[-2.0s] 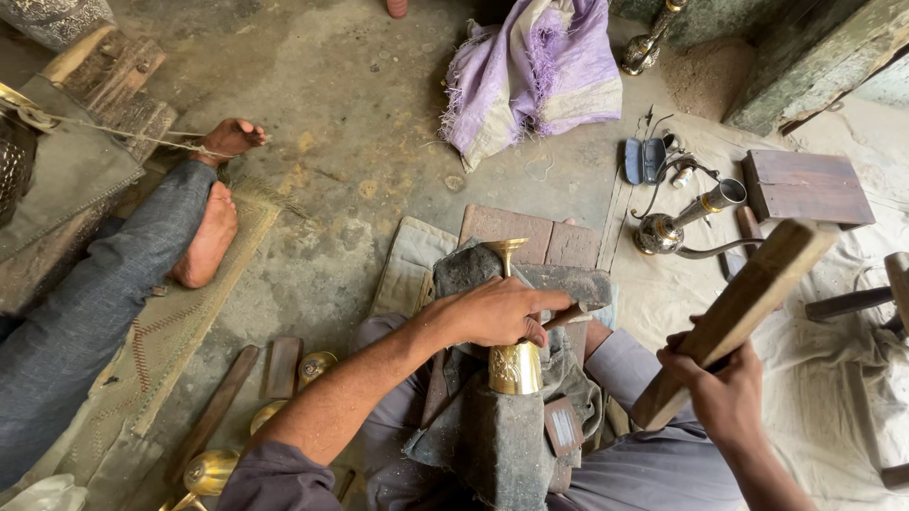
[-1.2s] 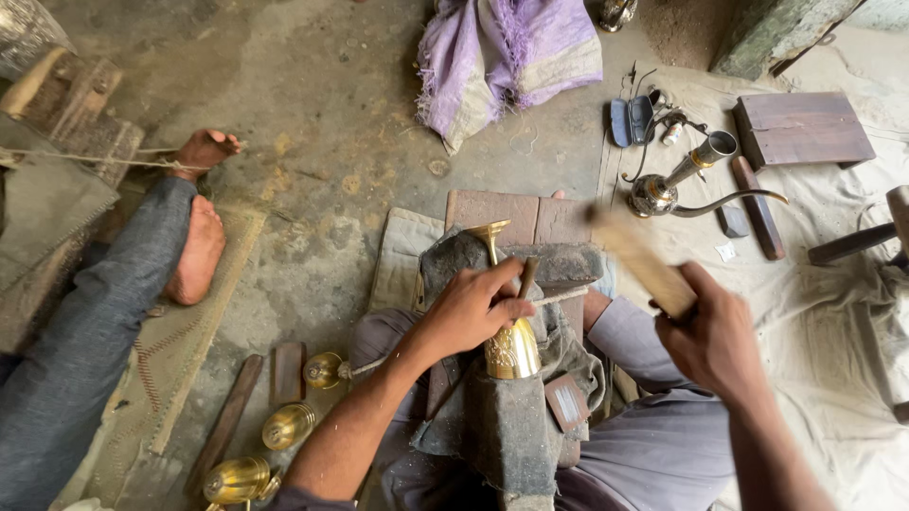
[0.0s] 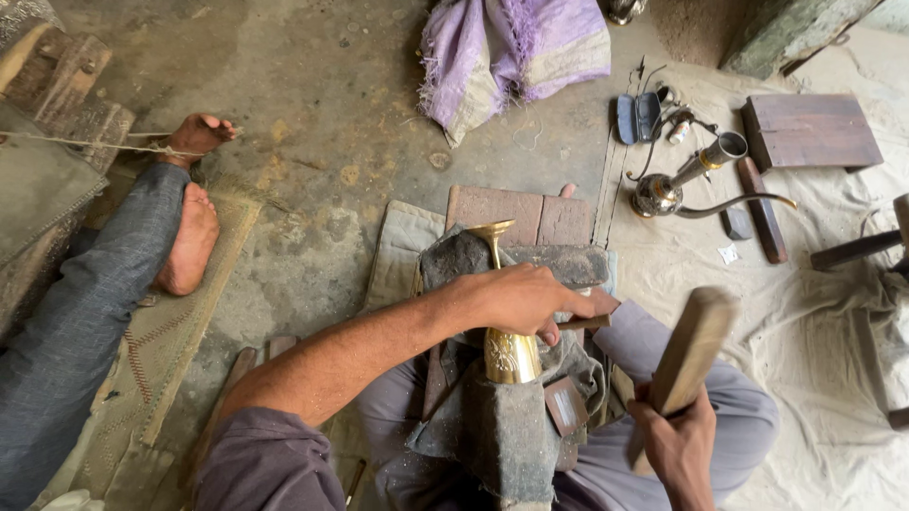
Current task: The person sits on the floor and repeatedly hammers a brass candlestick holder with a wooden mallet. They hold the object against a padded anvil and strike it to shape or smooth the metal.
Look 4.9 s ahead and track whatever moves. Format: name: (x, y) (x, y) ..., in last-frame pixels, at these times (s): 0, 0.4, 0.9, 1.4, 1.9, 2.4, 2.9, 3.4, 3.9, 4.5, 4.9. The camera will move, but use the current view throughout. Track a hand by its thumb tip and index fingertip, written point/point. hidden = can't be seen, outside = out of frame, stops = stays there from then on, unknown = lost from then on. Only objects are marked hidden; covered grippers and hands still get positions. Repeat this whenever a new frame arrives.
long wooden mallet bar: (680, 375) (674, 347) (667, 282) (675, 301) (682, 309) (668, 309) (665, 299) (653, 259) (635, 266) (620, 296) (605, 319)
small metal chisel: (575, 325) (566, 323) (538, 306) (556, 333) (523, 337) (524, 336) (514, 336) (504, 345) (500, 343) (501, 343) (488, 342)
left hand: (555, 345)/(588, 317) (553, 336)/(579, 312) (553, 327)/(540, 301) (569, 355)/(554, 328) (543, 347)/(522, 335) (541, 351)/(526, 329) (532, 351)/(513, 334) (523, 358)/(504, 348) (518, 356)/(501, 344) (518, 356)/(502, 344) (508, 356)/(493, 346)
right hand: (637, 400)/(654, 383) (636, 381)/(648, 359) (672, 325)/(681, 294) (679, 347)/(679, 314) (697, 345)/(693, 287) (688, 326)/(674, 307) (686, 309)/(670, 295) (638, 331)/(646, 289) (634, 315)/(636, 280) (641, 314)/(624, 297) (630, 340)/(649, 332)

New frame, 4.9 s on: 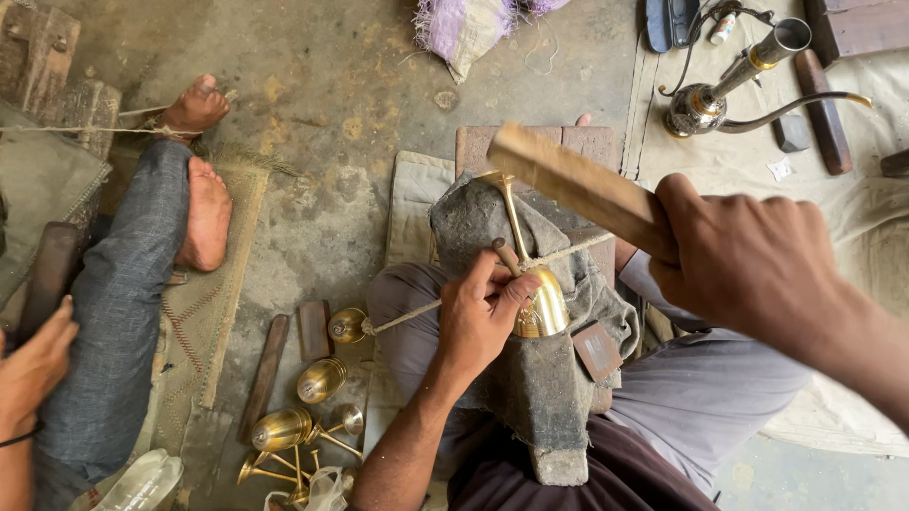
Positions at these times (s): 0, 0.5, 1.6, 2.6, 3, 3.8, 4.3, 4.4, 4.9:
long wooden mallet bar: (646, 224) (593, 199) (626, 197) (599, 198) (589, 214) (539, 133) (552, 179) (577, 176) (541, 168)
small metal chisel: (511, 265) (512, 264) (509, 259) (499, 256) (499, 260) (484, 247) stops
left hand: (535, 278)/(518, 270) (535, 274)/(516, 277) (528, 267)/(512, 263) (520, 269)/(508, 258) (514, 270)/(506, 262) (503, 262)/(491, 250) (500, 265)/(488, 254) (499, 264)/(488, 252) (497, 256)/(487, 244)
right hand: (678, 245)/(702, 233) (645, 203)/(611, 179) (640, 198)/(634, 180) (645, 208)/(621, 184) (606, 241)/(620, 195) (560, 196)/(571, 149) (610, 183)/(600, 184) (602, 157)/(606, 162) (612, 178)/(588, 173)

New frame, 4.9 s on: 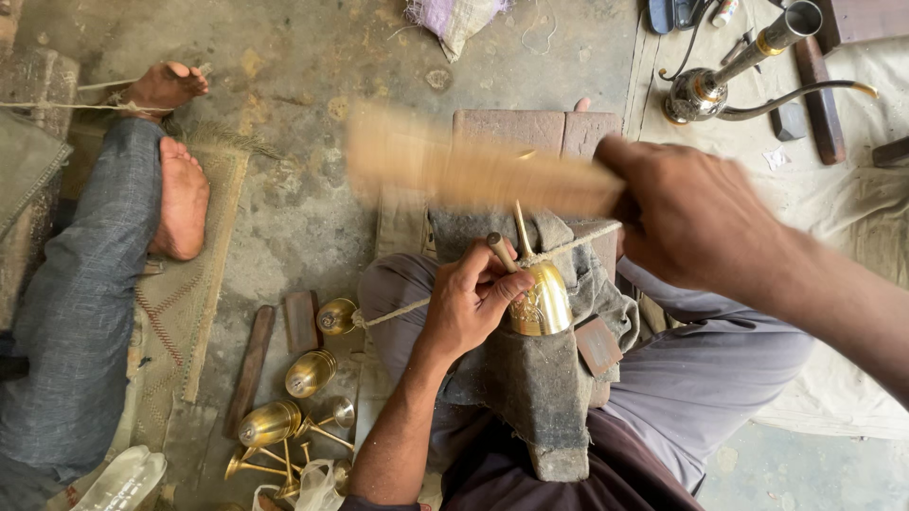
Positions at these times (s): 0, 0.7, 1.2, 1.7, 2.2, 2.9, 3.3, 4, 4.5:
long wooden mallet bar: (575, 185) (618, 198) (549, 262) (589, 232) (677, 152) (664, 177) (636, 109) (643, 171) (634, 161)
small metal chisel: (507, 261) (503, 257) (476, 269) (512, 275) (533, 246) (528, 245) (523, 234) (524, 231) (517, 228)
left hand: (528, 276)/(514, 261) (521, 274)/(512, 253) (500, 275)/(493, 266) (535, 285)/(516, 250) (553, 252)/(539, 239) (548, 245)/(535, 250) (544, 239)/(534, 224) (544, 240)/(533, 234) (537, 236)/(526, 214)
right hand: (653, 199)/(625, 192) (660, 200)/(647, 182) (581, 290)/(596, 265) (573, 313)/(574, 273) (697, 204)/(715, 135) (678, 166)/(667, 144) (687, 162)/(664, 150) (669, 172)/(656, 152) (660, 166)/(645, 147)

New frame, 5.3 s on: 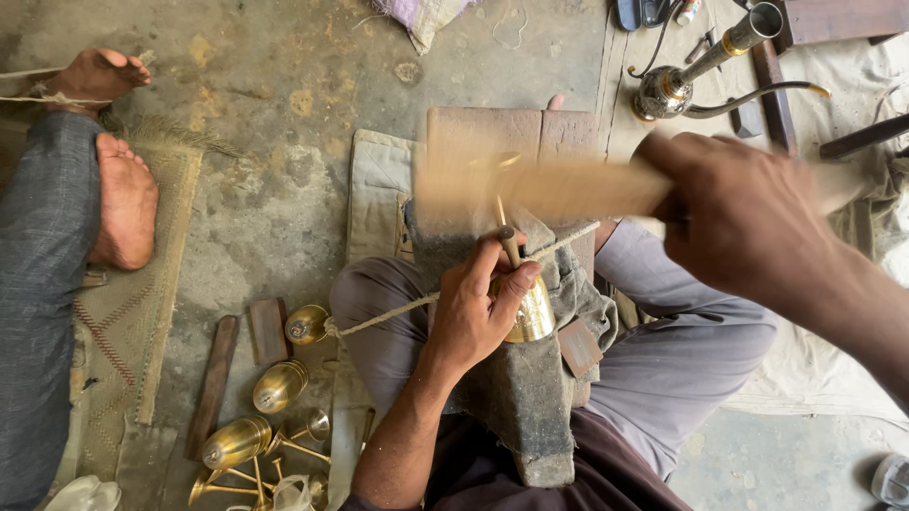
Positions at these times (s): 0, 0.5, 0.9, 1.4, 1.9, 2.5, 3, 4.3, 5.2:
long wooden mallet bar: (636, 186) (640, 195) (621, 182) (643, 201) (660, 213) (607, 159) (604, 201) (700, 269) (733, 378)
small metal chisel: (514, 257) (507, 256) (504, 257) (503, 255) (503, 256) (490, 248) (489, 256) (422, 326) (488, 363)
left hand: (533, 266)/(524, 241) (528, 266)/(517, 240) (524, 269)/(517, 242) (521, 266)/(516, 237) (520, 271)/(520, 243) (508, 264)/(502, 245) (506, 270)/(504, 247) (432, 322)/(428, 308) (500, 375)/(493, 356)
right hand: (670, 187)/(662, 173) (677, 198)/(672, 184) (686, 215)/(670, 199) (682, 204)/(666, 195) (690, 213)/(679, 207) (628, 199)/(643, 152) (625, 190)/(619, 181) (665, 329)/(688, 304) (689, 401)/(706, 392)

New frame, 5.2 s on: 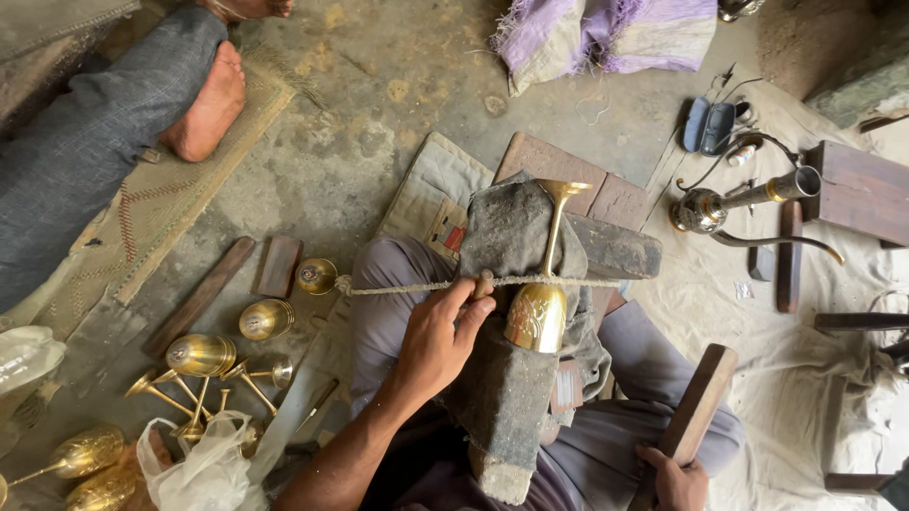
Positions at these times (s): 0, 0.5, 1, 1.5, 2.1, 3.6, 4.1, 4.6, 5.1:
long wooden mallet bar: (686, 430) (735, 257) (684, 170) (681, 151) (653, 167) (648, 136) (643, 180) (646, 180) (700, 130)
small metal chisel: (483, 288) (555, 199) (570, 189) (561, 188) (555, 185) (540, 185) (537, 186) (539, 185) (545, 191)
left hand: (492, 300)/(488, 287) (567, 221)/(556, 196) (579, 213)/(569, 185) (564, 214)/(558, 191) (557, 213)/(550, 193) (543, 208)/(541, 188) (541, 209)/(537, 193) (538, 209)/(541, 192) (549, 218)/(543, 198)
right hand: (637, 438)/(655, 438) (678, 304)/(701, 291) (707, 201)/(714, 162) (717, 211)/(710, 179) (697, 206)/(682, 181) (684, 188)/(669, 166) (666, 191)/(663, 162) (688, 210)/(681, 198) (680, 208)/(705, 173)

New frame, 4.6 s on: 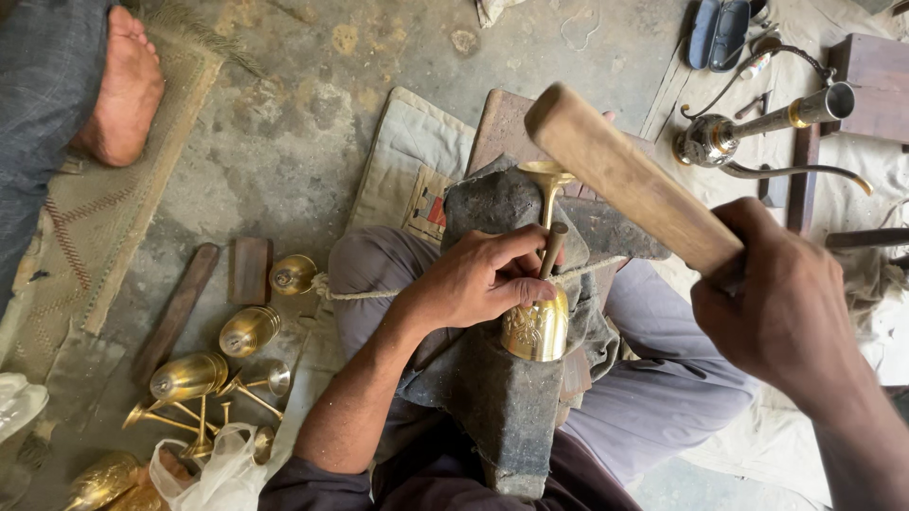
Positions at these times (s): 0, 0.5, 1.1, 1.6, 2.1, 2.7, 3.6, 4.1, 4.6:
long wooden mallet bar: (682, 223) (767, 185) (691, 245) (717, 270) (723, 277) (794, 252) (833, 225) (718, 277) (749, 228)
small metal chisel: (550, 257) (559, 269) (562, 266) (566, 282) (601, 278) (611, 271) (611, 264) (620, 273) (538, 281)
left hand: (551, 292)/(553, 264) (568, 308)/(556, 275) (569, 302)/(563, 266) (575, 306)/(576, 260) (592, 311)/(605, 273) (604, 308)/(611, 265) (606, 302)/(610, 260) (602, 303)/(618, 268) (558, 307)/(540, 289)
right hand: (739, 268)/(729, 248) (739, 291)/(772, 244) (743, 280)/(743, 245) (759, 295)/(763, 259) (754, 315)/(767, 271) (761, 324)/(791, 285) (754, 304)/(788, 278) (735, 325)/(748, 292) (738, 305)/(777, 281)

